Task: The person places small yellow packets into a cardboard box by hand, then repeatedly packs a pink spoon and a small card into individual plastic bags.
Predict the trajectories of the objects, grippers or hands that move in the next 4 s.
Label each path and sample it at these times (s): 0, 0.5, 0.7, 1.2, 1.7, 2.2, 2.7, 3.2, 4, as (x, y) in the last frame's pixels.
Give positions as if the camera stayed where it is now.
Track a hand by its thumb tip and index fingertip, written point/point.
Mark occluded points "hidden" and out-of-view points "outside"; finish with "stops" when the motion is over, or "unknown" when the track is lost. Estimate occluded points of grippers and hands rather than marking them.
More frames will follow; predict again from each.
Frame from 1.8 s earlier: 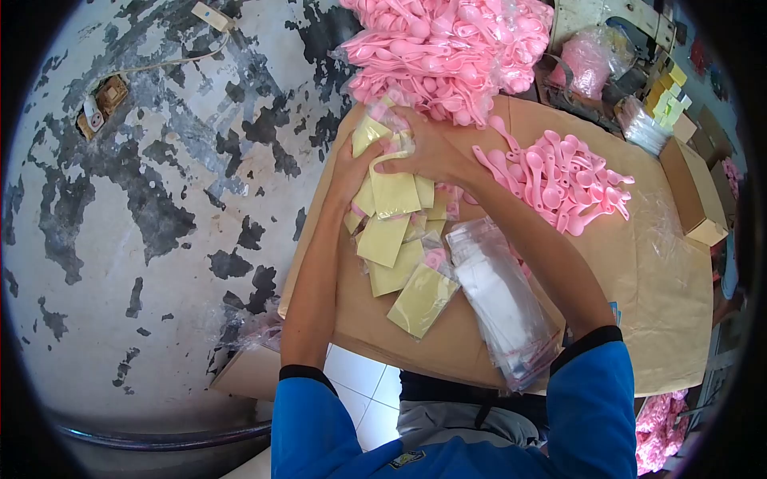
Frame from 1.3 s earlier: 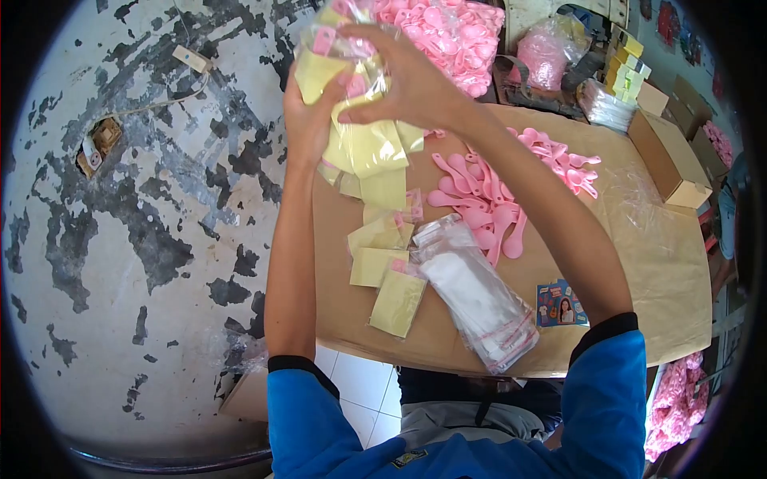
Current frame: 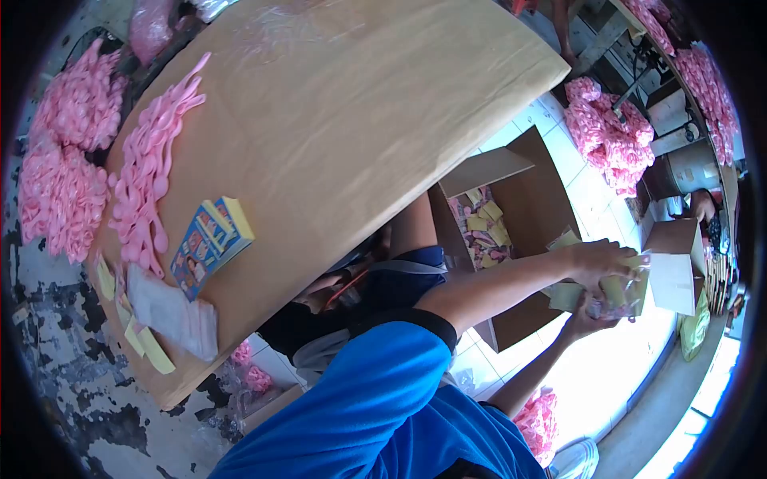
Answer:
large bunch of yellow packets: (609, 285) (509, 259) (497, 252) hidden hidden hidden hidden hidden hidden
small bunch of yellow packets: (141, 338) (141, 338) (141, 338) (141, 338) (141, 338) (129, 310) (119, 313) (118, 311) (98, 288)
few yellow packets: (105, 278) (105, 278) (105, 278) (105, 278) (105, 278) (104, 286) (78, 261) (109, 270) (69, 235)
left hand: (599, 299)/(639, 276) (507, 251)/(513, 240) (469, 255)/(474, 246) (132, 402)/(139, 399) (162, 351)/(109, 322) (141, 322)/(110, 295) (123, 321)/(105, 304) (116, 314)/(111, 299) (95, 293)/(92, 275)
right hand: (588, 286)/(624, 303) (521, 260)/(540, 252) (515, 256)/(526, 245) (524, 229)/(526, 224) (125, 255)/(100, 244) (93, 287)/(84, 264) (74, 271)/(72, 259) (97, 287)/(101, 269) (60, 254)/(61, 238)

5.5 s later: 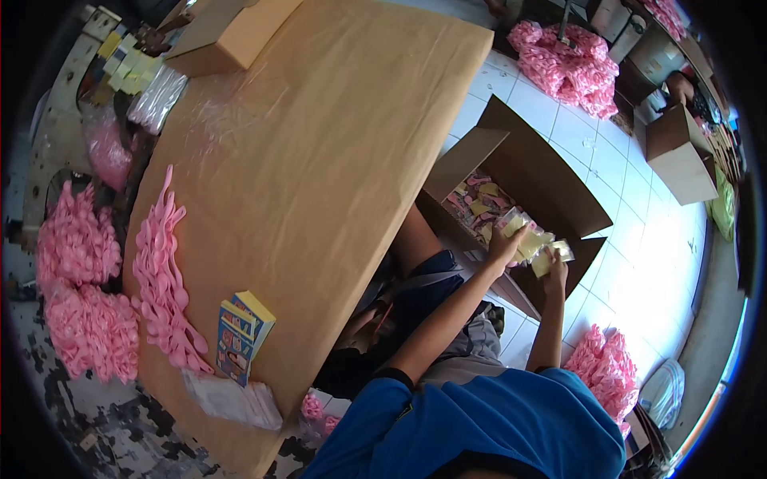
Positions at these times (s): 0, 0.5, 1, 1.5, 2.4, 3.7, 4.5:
clear plastic bag: hidden hidden (217, 401) (213, 405) (133, 377) stops
blue picture card with yellow back: (235, 347) (235, 347) (235, 347) (235, 347) (235, 347) (220, 347) (157, 333)
left hand: (530, 228)/(512, 227) (445, 287)/(453, 280) (227, 427)/(211, 425) (238, 419)/(224, 416) (121, 368)/(126, 342) (132, 355)/(138, 337) (140, 351)/(143, 334)
right hand: (557, 249)/(550, 246) (540, 206)/(541, 197) (201, 403)/(190, 386) (214, 392)/(211, 372) (213, 375)/(200, 346) (197, 356)/(196, 346) (150, 344)/(158, 342)

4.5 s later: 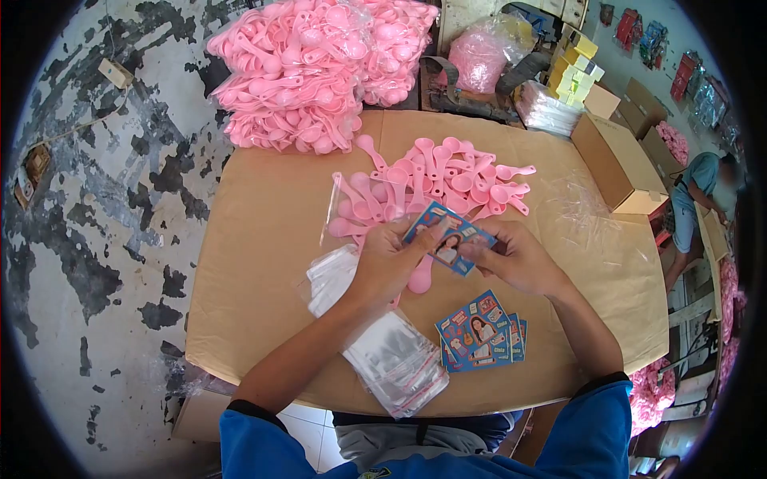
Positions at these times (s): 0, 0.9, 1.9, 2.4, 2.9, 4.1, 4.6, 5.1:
clear plastic bag: (378, 210) (354, 210) (366, 204) (368, 202) (360, 201) (361, 199) (358, 203) (353, 197)
blue picture card with yellow back: (448, 237) (384, 219) (346, 203) (347, 203) (342, 202) (340, 201) (339, 202) (328, 201)
left hand: (440, 227)/(448, 220) (414, 222)/(403, 181) (411, 215)/(394, 184) (409, 219)/(391, 185) (409, 221)/(390, 185) (406, 218)/(387, 183) (406, 218)/(385, 179) (388, 198)/(367, 179)
right hand: (464, 247)/(456, 251) (414, 228)/(396, 223) (619, 447)/(626, 435) unknown

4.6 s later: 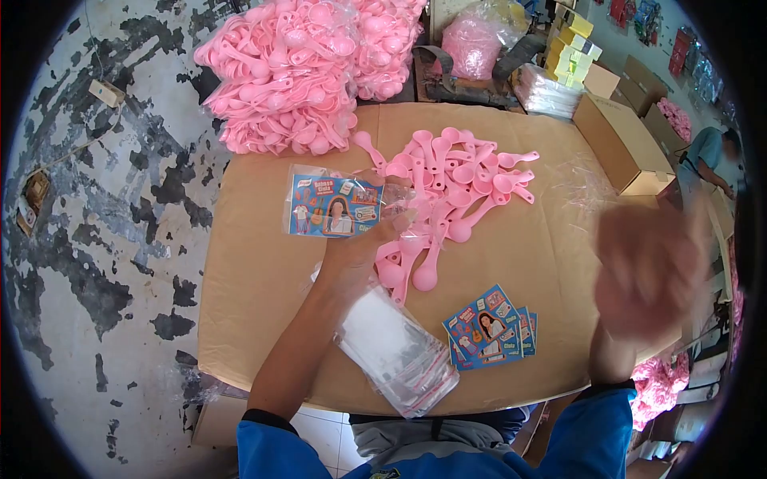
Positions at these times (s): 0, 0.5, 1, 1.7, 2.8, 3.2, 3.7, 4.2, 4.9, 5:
clear plastic bag: (354, 206) (348, 199) (354, 202) (371, 218) (457, 250) (435, 255) (438, 256) (407, 227) (415, 247) (407, 239)
blue picture card with yellow back: (336, 205) (323, 205) (331, 204) (348, 217) (457, 277) (433, 273) (435, 277) (406, 252) (412, 260) (405, 252)
pink plastic spoon: (516, 158) (516, 158) (504, 159) (420, 218) (453, 248) (432, 245) (453, 268) (427, 220) (444, 212) (434, 208)
left hand: (404, 218)/(381, 179) (384, 198)/(362, 180) (393, 206)/(374, 179) (401, 218)/(404, 180) (427, 222)/(443, 213) (420, 223)/(430, 196) (419, 239)/(432, 211) (382, 195)/(398, 186) (394, 193)/(417, 192) (388, 191)/(411, 189)
right hand: (689, 289)/(641, 233) (519, 185)/(517, 172) (511, 176)/(510, 173) (441, 229)/(425, 211) (463, 206)/(455, 191) (442, 213)/(440, 193) (447, 211)/(448, 200) (574, 174)/(572, 175) (424, 218)/(414, 196) (429, 215)/(420, 199)

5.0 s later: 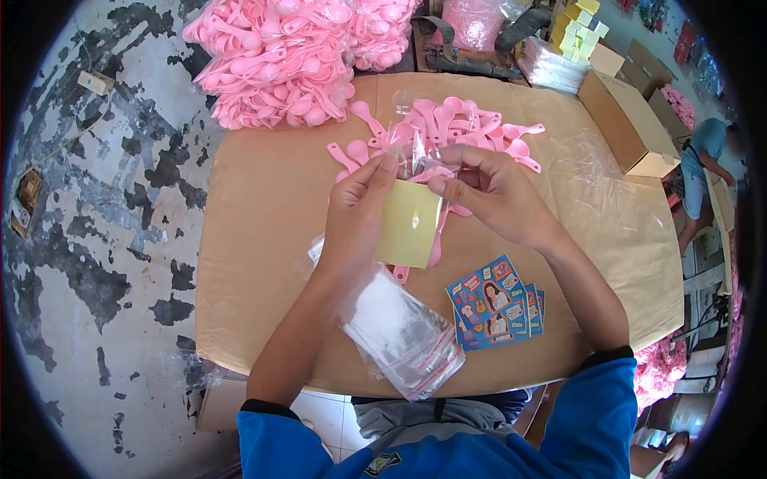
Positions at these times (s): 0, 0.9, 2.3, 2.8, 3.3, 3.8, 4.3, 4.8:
clear plastic bag: (411, 208) (421, 221) (274, 177) (271, 209) stops
blue picture card with yellow back: (409, 223) (420, 228) (273, 183) (270, 211) stops
clear plastic bag: hidden (378, 321) (378, 321) (363, 304) (413, 237) (360, 176) (334, 172) (358, 186)
blue picture card with yellow back: (487, 295) (487, 295) (487, 295) (487, 295) (487, 295) (480, 294) (426, 185) (420, 209)
left hand: (389, 158)/(414, 156) (409, 175)/(427, 159) (265, 143)/(262, 131) (359, 279)/(370, 264) (422, 244)/(431, 241) (386, 169)/(387, 159) (374, 164)/(379, 151) (403, 180)/(404, 167)
right hand: (434, 184)/(423, 166) (461, 181)/(435, 163) (413, 307)/(419, 271) (409, 293)/(422, 286) (450, 226)/(447, 233) (490, 277)/(492, 259) (447, 185)/(443, 184) (441, 215)/(436, 208)

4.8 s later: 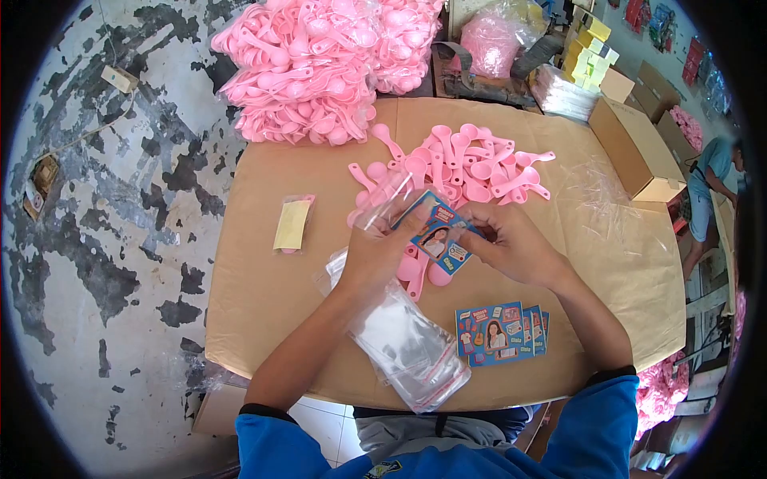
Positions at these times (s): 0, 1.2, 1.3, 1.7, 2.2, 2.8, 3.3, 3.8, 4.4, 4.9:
clear plastic bag: (389, 210) (447, 242) (435, 226) (402, 206) (369, 196) (369, 216) (372, 228) (465, 248) (476, 247) (482, 270)
blue picture card with yellow back: (436, 231) (402, 243) (388, 229) (362, 207) (345, 198) (359, 213) (370, 221) (470, 255) (460, 274) (456, 298)
pink plastic spoon: (533, 157) (533, 157) (533, 157) (529, 157) (523, 157) (452, 210) (460, 219) (482, 234) (443, 248) (439, 251)
left hand: (423, 204)/(424, 192) (451, 270)/(442, 218) (441, 243)/(423, 203) (422, 211)/(398, 173) (394, 195)/(376, 158) (404, 200)/(405, 174) (416, 217)/(429, 186) (461, 259)/(446, 194) (427, 218)/(442, 206) (439, 241)/(448, 224)
right hand: (456, 238)/(451, 231) (443, 230)/(441, 235) (464, 216)/(450, 228) (512, 181)/(511, 175) (523, 153)/(520, 159) (474, 207)/(460, 205) (489, 205)/(481, 206) (514, 200)/(516, 206) (482, 201)/(480, 185) (470, 233)/(461, 213)

